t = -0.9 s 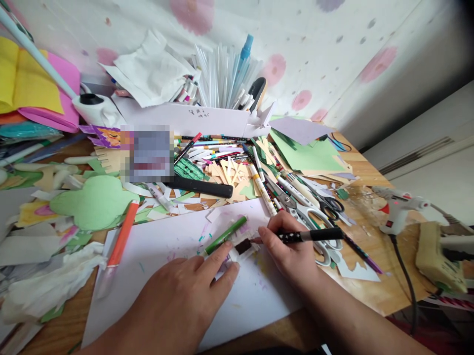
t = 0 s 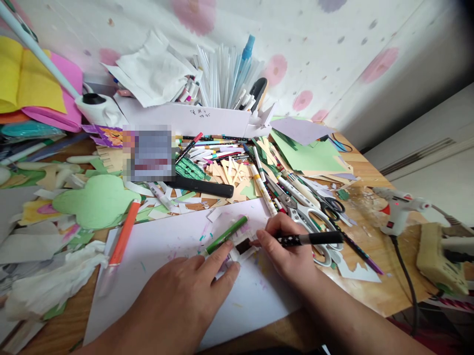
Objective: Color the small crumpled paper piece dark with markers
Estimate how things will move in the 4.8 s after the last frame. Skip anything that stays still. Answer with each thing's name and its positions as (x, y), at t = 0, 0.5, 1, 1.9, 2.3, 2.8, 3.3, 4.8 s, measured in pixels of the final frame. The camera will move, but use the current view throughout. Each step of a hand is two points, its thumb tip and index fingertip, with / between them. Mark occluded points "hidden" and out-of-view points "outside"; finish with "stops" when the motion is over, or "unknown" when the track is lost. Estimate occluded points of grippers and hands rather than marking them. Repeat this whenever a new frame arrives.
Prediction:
black polka-dot marker: (301, 240) (323, 232) (299, 242) (269, 269) (255, 251) (249, 256) (227, 242) (237, 237)
black marker cap: hidden hidden (209, 257) (205, 278) (202, 256) (197, 264) (183, 245) (197, 246)
left hand: (201, 284)/(234, 268) (200, 269)/(226, 270) (218, 261)/(215, 254) (218, 281)/(211, 293) (205, 261)/(216, 254) (213, 270)/(203, 274) (199, 246)/(194, 249) (207, 250)/(202, 252)
right hand: (258, 232)/(270, 244) (296, 217)/(288, 222) (274, 244)/(275, 239) (243, 304)/(253, 275) (271, 251)/(253, 246) (265, 258)/(247, 247) (263, 239)/(253, 234) (275, 233)/(266, 225)

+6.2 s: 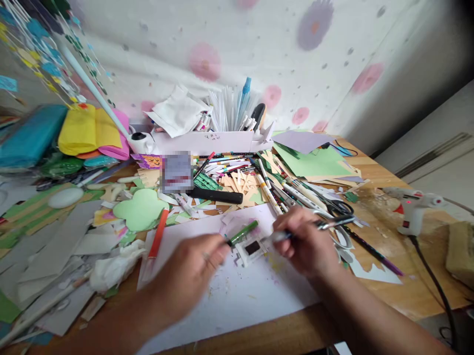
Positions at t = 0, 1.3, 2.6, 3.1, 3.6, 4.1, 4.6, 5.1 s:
black polka-dot marker: (307, 228) (299, 226) (310, 217) (306, 218) (303, 220) (299, 224) stops
left hand: (227, 242)/(220, 265) (233, 261)/(238, 258) (235, 258)/(238, 256) (231, 245)/(247, 237) (238, 260)/(243, 250) stops
right hand: (290, 222)/(290, 235) (268, 226)/(277, 234) (280, 210)/(288, 218) (276, 220)/(286, 224) (272, 219)/(283, 227) (270, 224)/(281, 231) stops

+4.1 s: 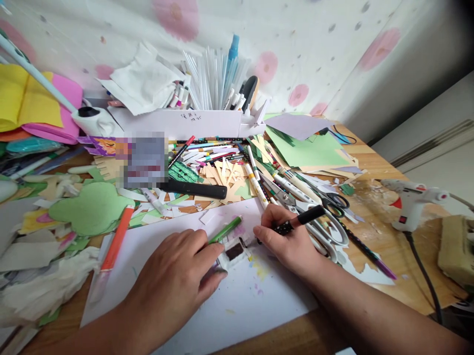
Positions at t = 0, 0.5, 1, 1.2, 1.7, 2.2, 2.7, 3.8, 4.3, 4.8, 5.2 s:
black polka-dot marker: (289, 226) (287, 226) (286, 227) (285, 227) (295, 218) (295, 219) (290, 231) (286, 228) (288, 228) (277, 239) (279, 237)
small crumpled paper piece with dark patch: (234, 252) (234, 252) (234, 253) (234, 253) (234, 254) (234, 254) (229, 257) (230, 260) (227, 265) stops
left hand: (212, 266)/(222, 256) (214, 266)/(223, 256) (212, 267)/(223, 255) (213, 267)/(223, 255) (208, 264)/(223, 255) (211, 266)/(224, 252) (213, 263)/(220, 254) (211, 261)/(222, 254) (211, 259)/(224, 255) (208, 253)/(212, 263) (207, 253)/(212, 264)
right hand: (254, 226)/(266, 234) (254, 224)/(266, 232) (252, 222)/(264, 231) (252, 224)/(265, 232) (259, 216)/(273, 228) (257, 222)/(270, 226) (253, 238)/(270, 244) (249, 234)/(265, 242) (251, 232)/(267, 239) (239, 245)/(257, 250) (240, 245)/(257, 251)

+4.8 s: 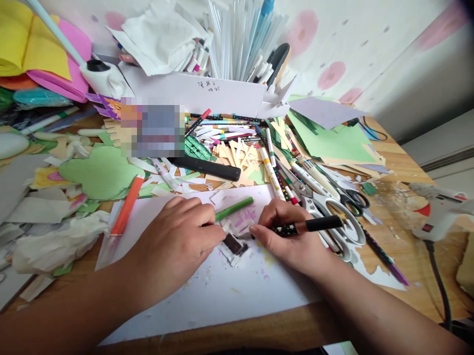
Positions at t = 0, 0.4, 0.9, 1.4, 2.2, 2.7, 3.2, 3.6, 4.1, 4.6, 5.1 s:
right hand: (252, 229)/(270, 237) (252, 229)/(270, 237) (251, 230)/(269, 237) (253, 231)/(274, 240) (253, 228)/(271, 237) (254, 225)/(272, 236) (255, 225)/(272, 236) (255, 224)/(273, 236) (258, 227)/(279, 238) stops

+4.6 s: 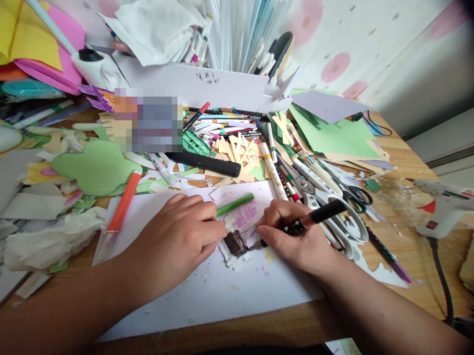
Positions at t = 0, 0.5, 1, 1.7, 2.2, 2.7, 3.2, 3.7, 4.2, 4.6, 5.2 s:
black polka-dot marker: (300, 224) (298, 222) (302, 221) (298, 222) (299, 222) (299, 219) (297, 221) (303, 217) (295, 220) (290, 226) (289, 224)
small crumpled paper piece with dark patch: (234, 246) (234, 245) (234, 245) (234, 245) (234, 245) (235, 245) (235, 245) (234, 248) (233, 256) stops
left hand: (216, 230)/(219, 240) (216, 230)/(219, 240) (216, 230)/(218, 242) (216, 230)/(219, 240) (214, 232)/(217, 242) (216, 231)/(219, 242) (218, 231)/(219, 241) (220, 230)/(220, 242) (219, 235)/(218, 242) (218, 235)/(212, 250) (218, 235)/(214, 249)
right hand: (259, 226)/(282, 235) (257, 222)/(279, 234) (259, 223)/(282, 233) (255, 223)/(277, 234) (253, 222)/(276, 234) (254, 220)/(270, 231) (252, 219)/(267, 229) (258, 217)/(276, 229) (251, 218)/(268, 227) (247, 224)/(264, 234) (248, 221)/(267, 230)

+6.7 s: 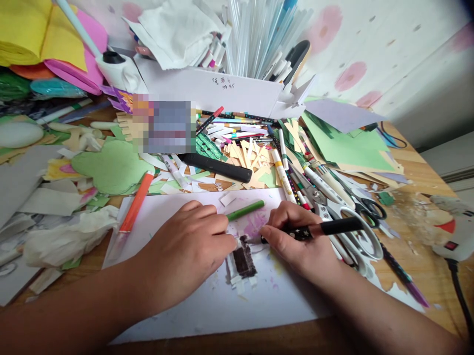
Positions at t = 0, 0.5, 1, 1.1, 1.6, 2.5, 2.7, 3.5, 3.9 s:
black polka-dot marker: (307, 232) (307, 232) (309, 229) (307, 231) (308, 227) (304, 230) (304, 231) (321, 215) (318, 219)
small crumpled paper piece with dark patch: (242, 262) (242, 262) (242, 263) (241, 262) (243, 262) (242, 262) (242, 263) (238, 254) (238, 249)
left hand: (232, 241)/(226, 253) (231, 242)/(223, 256) (231, 241)/(221, 257) (231, 242)/(220, 257) (227, 240)/(223, 256) (227, 241)/(227, 253) (227, 241)/(227, 253) (234, 270)/(215, 255) (230, 261)/(231, 241)
right hand: (262, 228)/(282, 239) (264, 228)/(283, 240) (265, 224)/(283, 236) (264, 225)/(282, 237) (264, 222)/(282, 234) (262, 227)/(282, 240) (262, 230)/(282, 241) (275, 208)/(287, 220) (273, 216)/(287, 225)

